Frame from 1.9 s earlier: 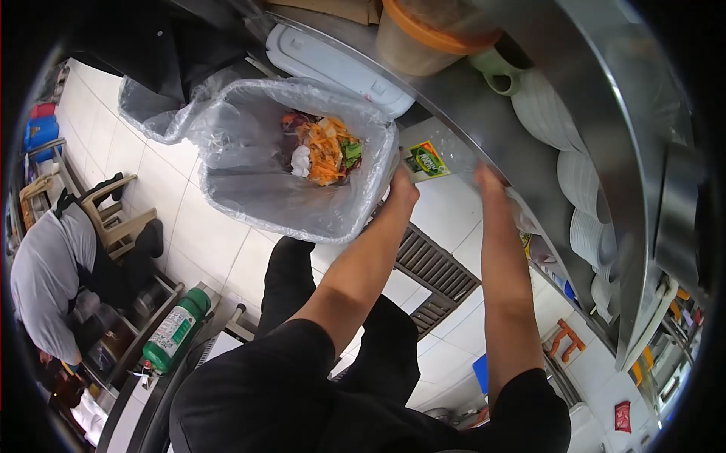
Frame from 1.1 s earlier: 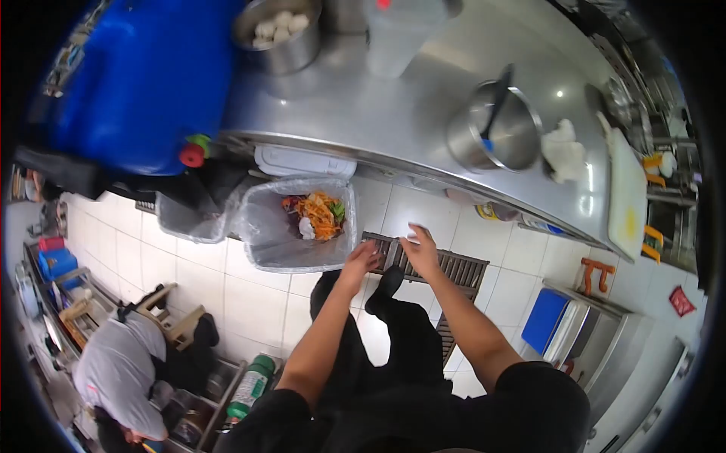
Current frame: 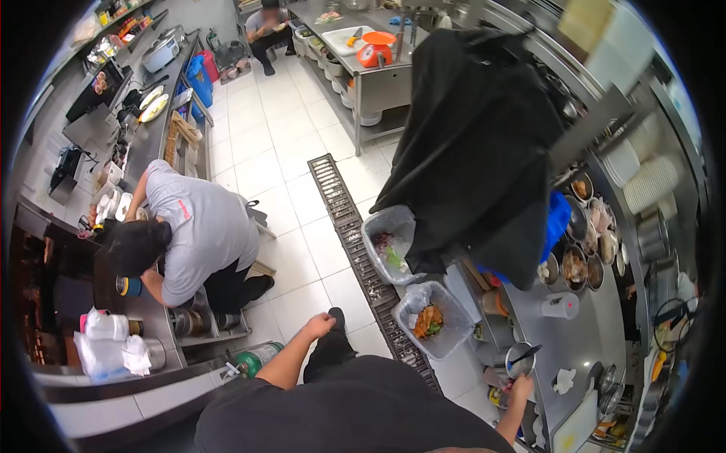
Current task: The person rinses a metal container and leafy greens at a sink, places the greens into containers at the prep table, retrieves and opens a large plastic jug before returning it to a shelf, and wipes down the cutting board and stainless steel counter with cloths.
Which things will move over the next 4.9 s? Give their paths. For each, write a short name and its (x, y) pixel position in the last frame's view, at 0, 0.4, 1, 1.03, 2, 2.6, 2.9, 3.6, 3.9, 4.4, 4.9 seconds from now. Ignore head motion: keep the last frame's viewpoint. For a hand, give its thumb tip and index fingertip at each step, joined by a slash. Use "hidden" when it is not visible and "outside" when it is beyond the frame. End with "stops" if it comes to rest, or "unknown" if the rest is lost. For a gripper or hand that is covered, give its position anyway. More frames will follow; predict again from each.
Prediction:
small metal pot with blue basting brush: (516, 361) (428, 276) (336, 109) (335, 104) (357, 26) (350, 2) outside (341, 2) stops
metal cup of leafy greens: hidden hidden hidden hidden outside outside outside (330, 1) stops
left hand: (335, 319)/(331, 319) (329, 186)/(331, 186) (288, 78)/(291, 82) (287, 75)/(289, 79) (312, 2)/(313, 3) (331, 3)/(331, 2) (326, 2)/(326, 2) (325, 2)/(326, 2) (323, 1)/outside (327, 17)/(334, 12) (333, 19)/(334, 17)
right hand: (520, 371)/(517, 371) (428, 267)/(424, 270) (342, 77)/(345, 79) (341, 73)/(343, 75) (352, 10)/(355, 12) outside outside outside outside (352, 19)/(355, 20) (392, 20)/(396, 23)

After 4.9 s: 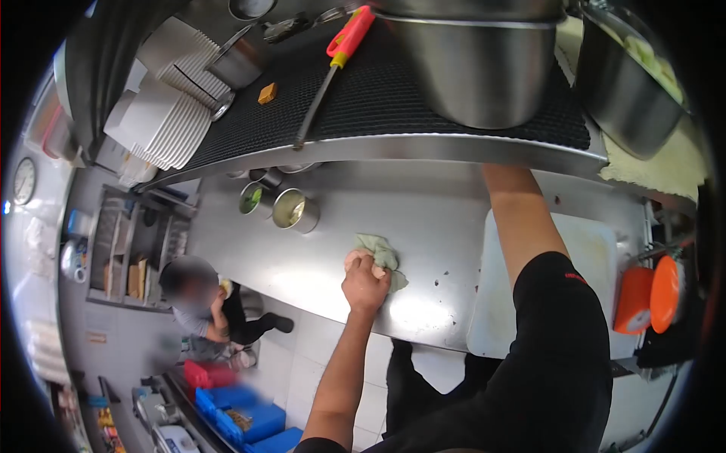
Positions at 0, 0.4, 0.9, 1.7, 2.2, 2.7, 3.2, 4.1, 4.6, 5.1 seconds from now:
pink and green cloths: (375, 257) (377, 261) (370, 253) (352, 249) (350, 250) (353, 251) (360, 250) (342, 235) (349, 244) (323, 262)
blue cloth: hidden hidden (618, 216) (618, 164) (545, 142) (458, 130) (630, 213) (598, 186) (438, 167) (518, 170)
left hand: (383, 270)/(370, 257) (389, 267)/(377, 262) (379, 262)/(370, 253) (366, 253)/(358, 246) (367, 251)/(357, 242) (368, 254)/(360, 243) (371, 258)/(360, 249) (346, 240)/(326, 218) (344, 247)/(335, 232) (317, 265)/(309, 254)
right hand: (477, 130)/(484, 127) (493, 144)/(496, 138) (603, 196)/(609, 193) (613, 163)/(620, 163) (606, 131)/(614, 131) (460, 133)/(455, 128) (632, 212)/(638, 213) (582, 163)/(589, 160) (461, 168)/(455, 155) (513, 191)/(516, 188)

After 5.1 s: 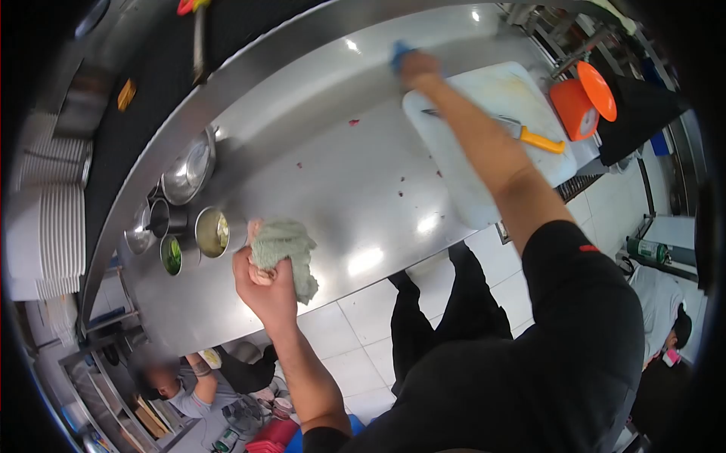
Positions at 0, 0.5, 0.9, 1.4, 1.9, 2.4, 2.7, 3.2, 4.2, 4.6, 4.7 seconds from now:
pink and green cloths: (281, 251) (461, 50) (538, 74) (520, 81) stops
blue cloth: (403, 57) (301, 158) (461, 202) (445, 46) (333, 114) (449, 55) (411, 73) (355, 92) (233, 110) (323, 215) (339, 228)
left hand: (281, 254)/(265, 249) (483, 31)/(455, 22) (545, 78)/(531, 61) (449, 167)/(441, 144) (314, 263)/(303, 255) (392, 269)/(382, 265) (486, 212)/(469, 205) (468, 223)/(453, 221) (329, 280)/(307, 290) (335, 309)/(324, 303) (339, 307)/(326, 298)
right hand: (410, 74)/(411, 71) (372, 146)/(365, 130) (480, 150)/(469, 135) (461, 49)/(456, 45) (340, 117)/(333, 102) (462, 62)/(448, 52) (446, 77)/(430, 69) (363, 89)/(355, 80) (227, 121)/(216, 125) (330, 233)/(314, 242) (338, 244)/(322, 250)

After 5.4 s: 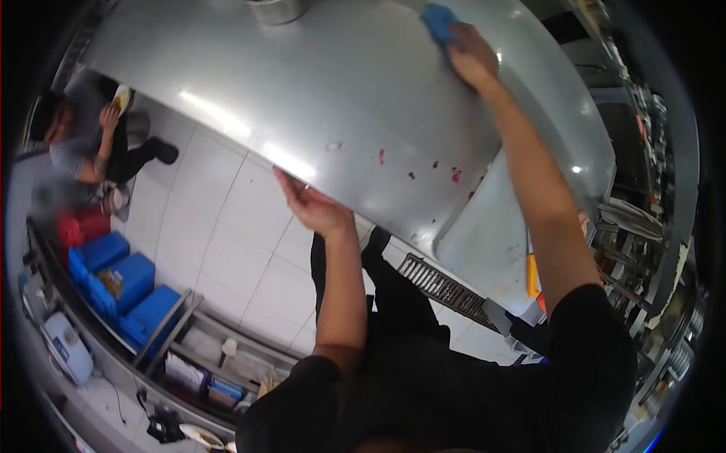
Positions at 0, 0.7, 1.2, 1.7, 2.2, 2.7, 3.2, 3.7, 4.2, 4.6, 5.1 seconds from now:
blue cloth: (440, 25) (417, 106) (439, 117) (374, 217) (340, 221) (415, 116) stops
left hand: (283, 183)/(282, 156) (367, 227)/(375, 221) (385, 233)/(394, 228) (382, 236)/(396, 233) (345, 229)/(342, 241) (349, 254)/(331, 268) (281, 312)/(276, 325) (306, 311)/(288, 320) (251, 315)/(242, 307) (278, 334)/(265, 322) (272, 336)/(258, 331)
right hand: (453, 46)/(448, 31) (467, 123)/(465, 100) (456, 165)/(448, 136) (404, 248)/(400, 227) (386, 258)/(385, 245) (433, 281)/(447, 245) (396, 368)/(397, 371) (356, 375)/(355, 370) (336, 368)/(336, 366) (341, 357)/(339, 355) (346, 383)/(345, 380)

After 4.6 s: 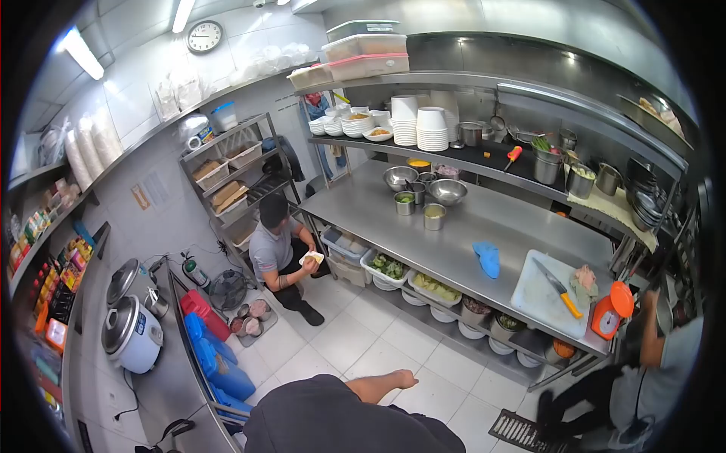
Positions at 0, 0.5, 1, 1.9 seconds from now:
left hand: (418, 382)/(406, 382) (400, 409)/(387, 407) (459, 409)/(448, 409) unknown
right hand: (456, 434)/(454, 436) outside outside outside

